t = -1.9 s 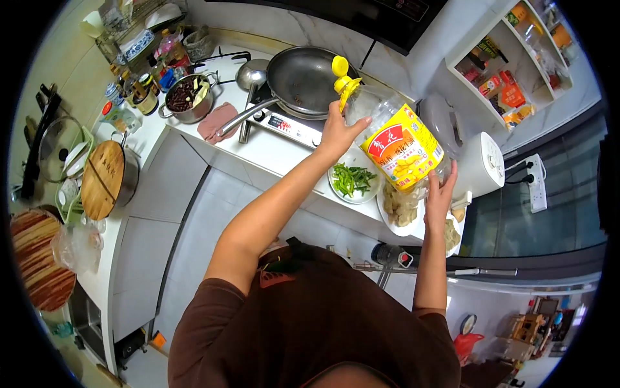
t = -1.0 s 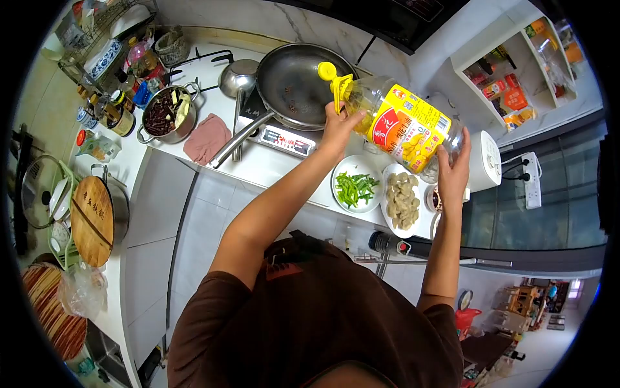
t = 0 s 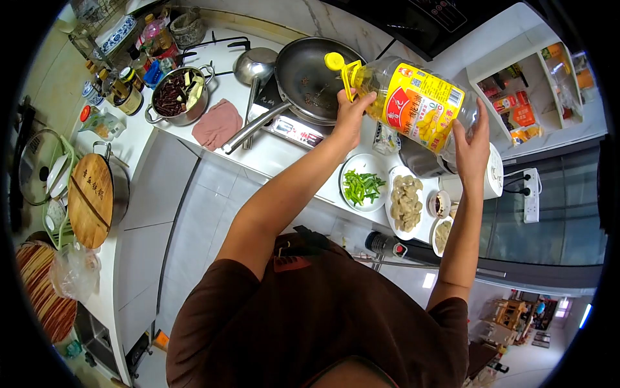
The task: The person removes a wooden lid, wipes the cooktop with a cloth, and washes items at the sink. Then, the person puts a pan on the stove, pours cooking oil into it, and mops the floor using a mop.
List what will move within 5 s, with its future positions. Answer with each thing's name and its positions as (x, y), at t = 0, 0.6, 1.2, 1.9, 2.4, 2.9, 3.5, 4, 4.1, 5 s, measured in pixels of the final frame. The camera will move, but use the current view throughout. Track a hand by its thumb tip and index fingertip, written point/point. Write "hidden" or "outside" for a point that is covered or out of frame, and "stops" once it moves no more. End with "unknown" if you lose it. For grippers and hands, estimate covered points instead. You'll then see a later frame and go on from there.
large cooking oil bottle with yellow cap and label: (417, 105) (422, 114) (426, 122) (427, 134) (415, 145) (419, 148) (407, 183) (341, 213) (342, 229) (301, 324)
left hand: (372, 95)/(356, 90) (381, 98)/(364, 92) (384, 104)/(367, 96) (395, 108)/(376, 92) (398, 111)/(374, 89) (397, 119)/(375, 98) (405, 152)/(402, 136) (360, 215)/(365, 207) (341, 227)/(344, 221) (292, 330)/(293, 327)
right hand: (459, 122)/(479, 100) (463, 137)/(484, 117) (464, 149)/(487, 130) (458, 169)/(481, 155) (440, 191)/(458, 177) (450, 190)/(467, 176) (427, 222)/(419, 213) (356, 232)/(353, 218) (357, 231)/(359, 212) (307, 325)/(312, 323)

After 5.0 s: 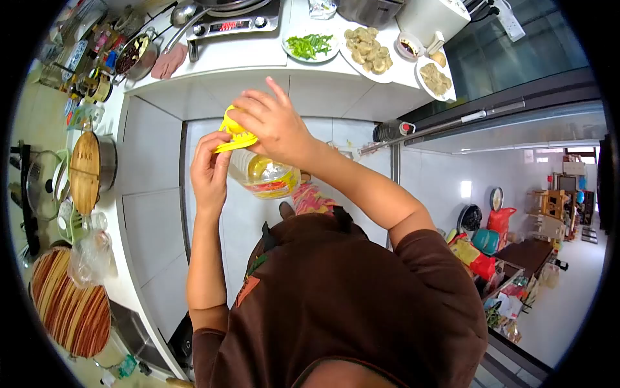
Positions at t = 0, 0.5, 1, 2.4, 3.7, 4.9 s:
large cooking oil bottle with yellow cap and label: (262, 167) (283, 190) (314, 168) (379, 173) stops
sponge mop with metal pole and white grip: (412, 136) (412, 136) (412, 136) (412, 136) (411, 168) (345, 148)
left hand: (228, 149)/(227, 143) (280, 171)/(280, 165) (323, 162)/(321, 153) (316, 198)/(315, 195) (304, 178)/(300, 172) (360, 153)/(359, 148)
right hand: (246, 138)/(234, 115) (291, 171)/(288, 157) (349, 163)/(346, 158) (395, 166)/(397, 165) (433, 150)/(428, 156) (407, 159)/(400, 150)

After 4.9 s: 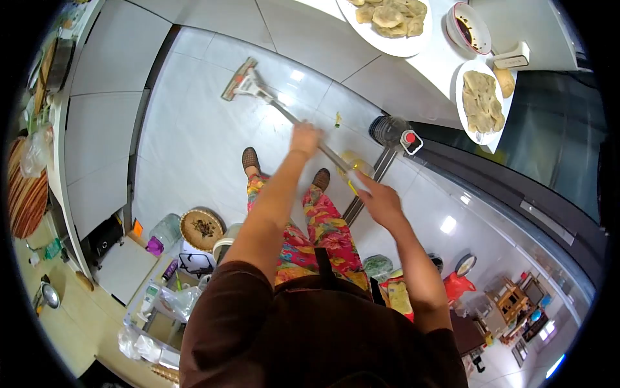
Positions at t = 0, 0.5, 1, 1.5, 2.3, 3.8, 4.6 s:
sponge mop with metal pole and white grip: (297, 124) (352, 162) (245, 160) (276, 167) (217, 199) (331, 194) (279, 129)
left hand: (318, 140)/(320, 133) (379, 190)/(381, 185) (275, 167)/(277, 162) (332, 186)/(333, 184) (266, 201)/(267, 201) (385, 230)/(387, 230) (331, 166)/(333, 155)
right hand: (361, 193)/(360, 173) (430, 250)/(430, 229) (320, 213)/(314, 194) (379, 232)/(369, 211) (285, 236)/(271, 218) (410, 271)/(410, 257) (344, 191)/(344, 176)

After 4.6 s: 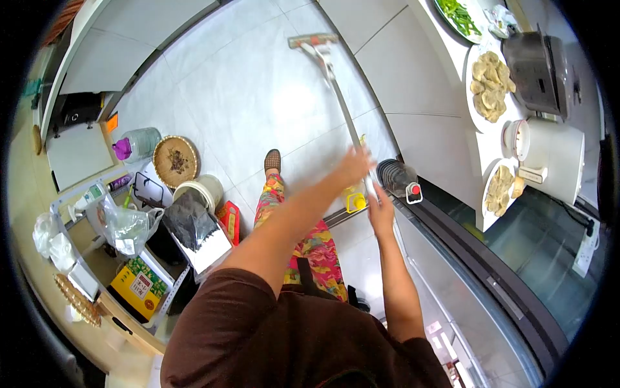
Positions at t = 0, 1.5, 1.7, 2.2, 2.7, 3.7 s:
sponge mop with metal pole and white grip: (346, 114) (357, 226) (366, 244) (427, 280) (439, 215) (497, 337)
left hand: (365, 172)/(371, 165) (401, 257)/(410, 248) (397, 264)/(411, 247) (230, 227)/(224, 217) (239, 254)/(234, 241) (253, 193)/(254, 178)
right hand: (369, 199)/(374, 186) (425, 305)/(427, 286) (433, 315)/(435, 299) (465, 283)/(464, 283) (505, 188)/(502, 186) (526, 354)/(532, 350)

